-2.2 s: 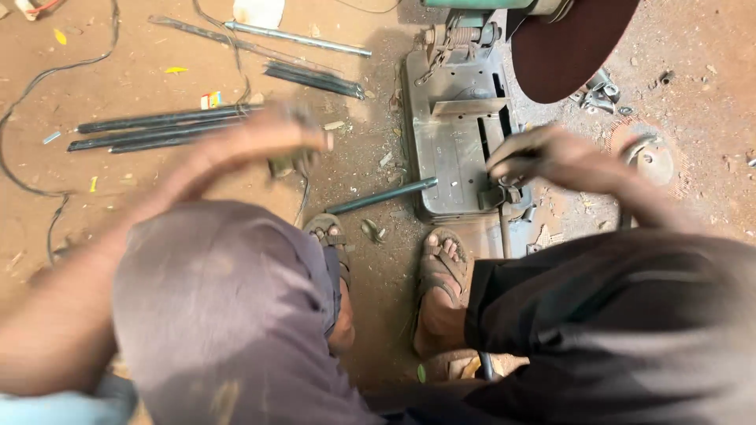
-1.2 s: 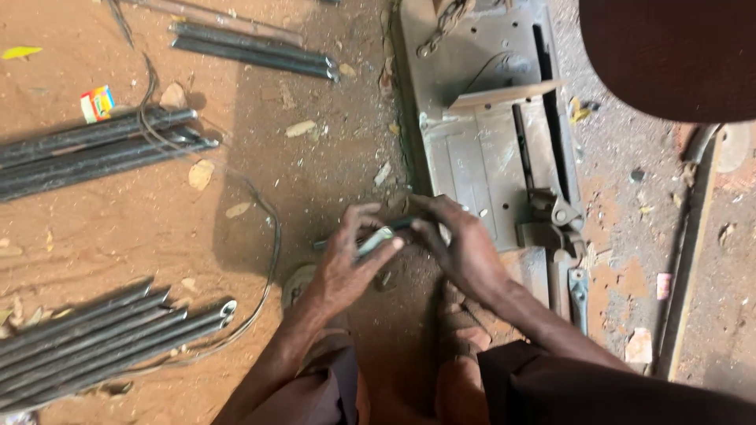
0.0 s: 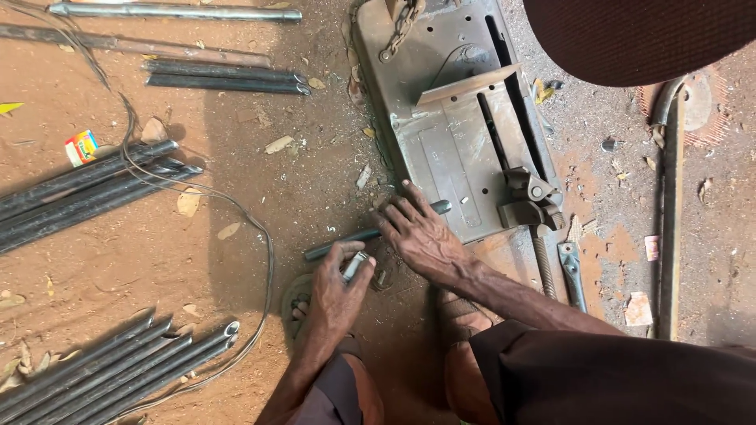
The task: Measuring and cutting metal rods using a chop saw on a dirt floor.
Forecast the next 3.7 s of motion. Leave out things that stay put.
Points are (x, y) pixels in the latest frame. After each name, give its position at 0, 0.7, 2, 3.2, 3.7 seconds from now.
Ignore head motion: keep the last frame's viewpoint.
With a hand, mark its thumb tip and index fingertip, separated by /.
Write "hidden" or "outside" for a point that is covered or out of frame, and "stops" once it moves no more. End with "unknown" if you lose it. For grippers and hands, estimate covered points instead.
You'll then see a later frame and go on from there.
small silver tape measure: (354, 267) (358, 254) (356, 242) stops
left hand: (370, 262)/(362, 248) (381, 251)/(377, 243) (365, 230)/(361, 230) stops
right hand: (403, 237)/(380, 218) (448, 224)/(446, 219) (447, 231)/(447, 225) (418, 220)/(425, 217) (428, 221)/(438, 224)

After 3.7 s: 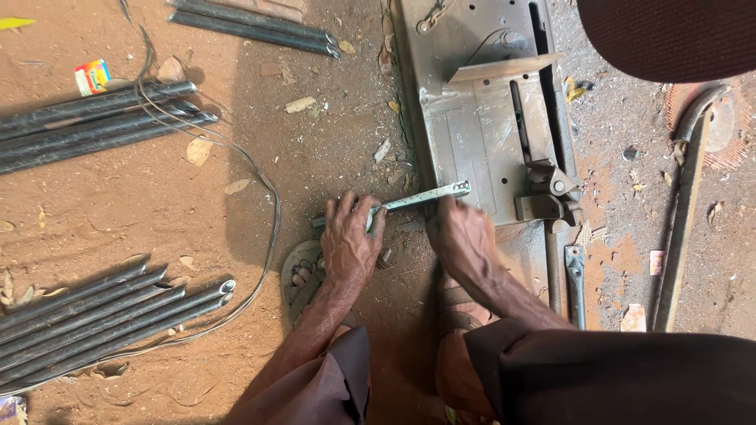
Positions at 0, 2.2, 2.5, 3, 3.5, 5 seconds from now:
short dark metal pipe: (396, 209) (496, 76) (486, 73) stops
chop saw head with green motor, handle and cutting disc: (669, 33) hidden outside outside outside outside
left hand: (381, 211)/(374, 210) (470, 100)/(479, 74) (466, 92)/(481, 66) (461, 77)/(453, 52) (457, 78)/(458, 58) (463, 85)/(463, 60)

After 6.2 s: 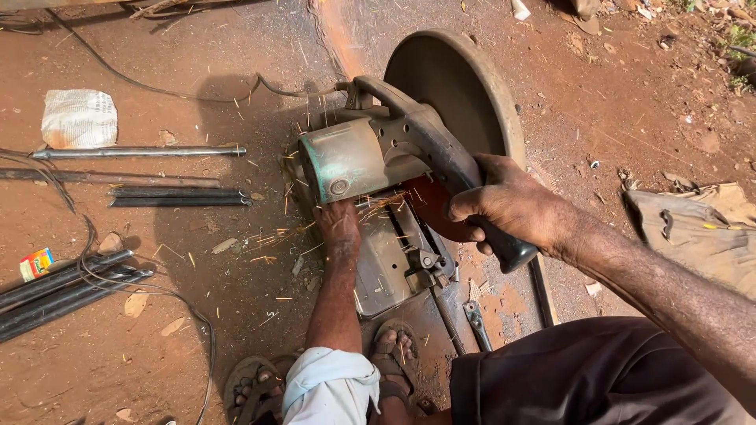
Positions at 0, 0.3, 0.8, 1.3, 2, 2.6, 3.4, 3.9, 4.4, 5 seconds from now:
short dark metal pipe: (361, 204) (362, 204) (360, 203) (359, 206) (368, 208) (375, 210) stops
chop saw head with green motor, handle and cutting disc: (425, 144) (428, 146) (427, 150) (427, 152) (424, 161) (410, 91) (414, 122) (410, 125) (407, 128) (405, 133)
left hand: (349, 204)/(344, 187) (349, 204)/(341, 189) (350, 205)/(341, 191) (347, 206)/(340, 190) (351, 215)/(340, 196) (369, 222)/(351, 209) (382, 222)/(364, 199) (381, 222)/(372, 204) stops
right hand: (452, 213)/(458, 170) (451, 218)/(453, 176) (448, 222)/(450, 184) (451, 225)/(457, 180) (452, 255)/(470, 204) (430, 95)/(430, 115) (418, 140)/(423, 142) (419, 166)/(424, 156) (419, 181)/(427, 161) (421, 190)/(432, 168)

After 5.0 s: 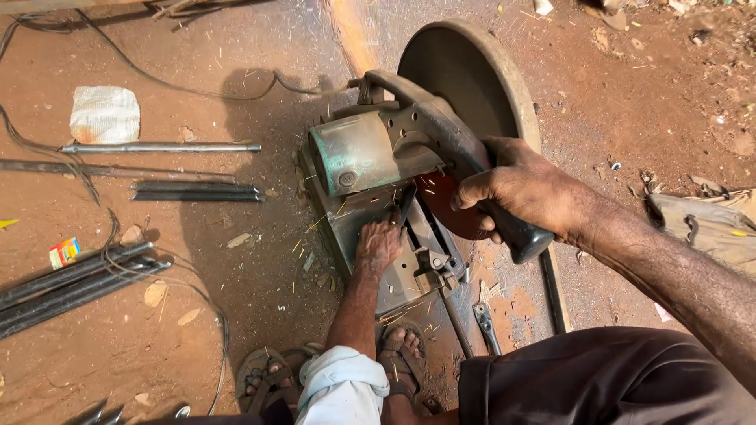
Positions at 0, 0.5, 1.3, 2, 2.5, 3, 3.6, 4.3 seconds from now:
chop saw head with green motor, handle and cutting disc: (439, 137) (435, 136) (431, 142) stops
left hand: (405, 229)/(395, 212) (405, 228)/(393, 223) (405, 229)/(393, 219) (404, 236)/(392, 225) (401, 236)/(394, 226) (396, 238)/(393, 222) (399, 229)/(393, 230) (398, 228)/(392, 232)
right hand: (456, 197)/(466, 174) (456, 200)/(458, 180) (453, 201)/(457, 175) (456, 209)/(453, 181) (456, 213)/(451, 181) stops

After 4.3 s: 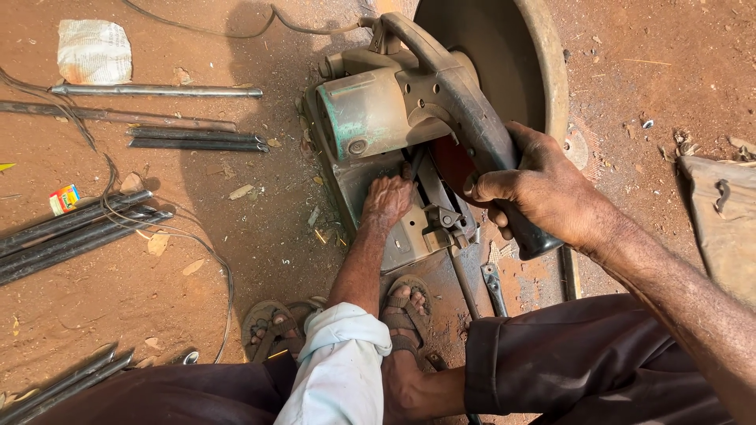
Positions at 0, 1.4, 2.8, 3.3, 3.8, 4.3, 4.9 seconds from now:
short dark metal pipe: (410, 172) (408, 172) (531, 199) (523, 203) (516, 198) (533, 204) (524, 208)
chop saw head with green motor, handle and cutting disc: (456, 104) (455, 84) outside (570, 14) (579, 16) (576, 20) (541, 22)
left hand: (406, 191)/(400, 194) (405, 189)/(406, 172) unknown
right hand: (476, 190)/(479, 142) (495, 144)/(509, 100) (529, 199)/(513, 200) (515, 211)/(508, 206) (512, 201)/(511, 199) (528, 211)/(526, 184) (519, 214)/(511, 190)

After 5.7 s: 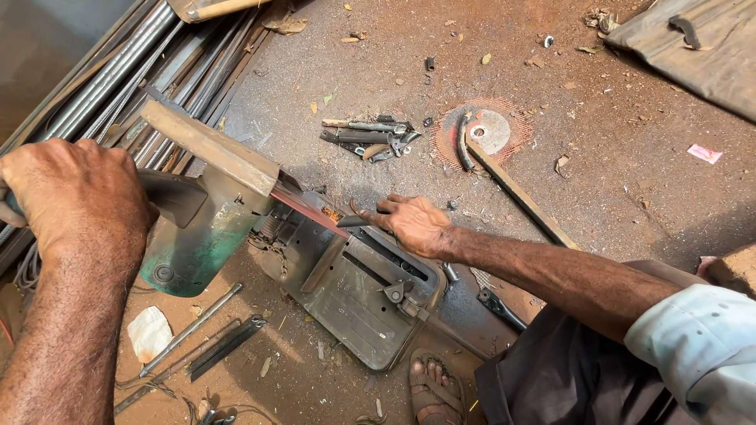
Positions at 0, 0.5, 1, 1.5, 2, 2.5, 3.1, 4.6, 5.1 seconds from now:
short dark metal pipe: (387, 220) (405, 200) (395, 223) (393, 228) (389, 233) (394, 249) (392, 238) (359, 330) (357, 310)
chop saw head with green motor, handle and cutting disc: (215, 201) (224, 199) (229, 200) (228, 207) (230, 194) (228, 193) (235, 195) (237, 183) (258, 170)
left hand: (122, 212)/(76, 212) (125, 202)/(66, 200) (138, 201)/(87, 206) (141, 210)/(78, 198) (121, 182)/(65, 152) (122, 198)/(81, 185) (123, 205)/(85, 192) (111, 221)/(99, 228) (357, 336)/(347, 324)
right hand: (401, 233)/(365, 215) (394, 211)/(386, 205) (385, 225)/(379, 225) (384, 242)/(377, 232) (374, 241)/(378, 235) (382, 234)/(377, 243) (380, 244)/(391, 235) (345, 327)/(349, 328) (352, 313)/(356, 317)

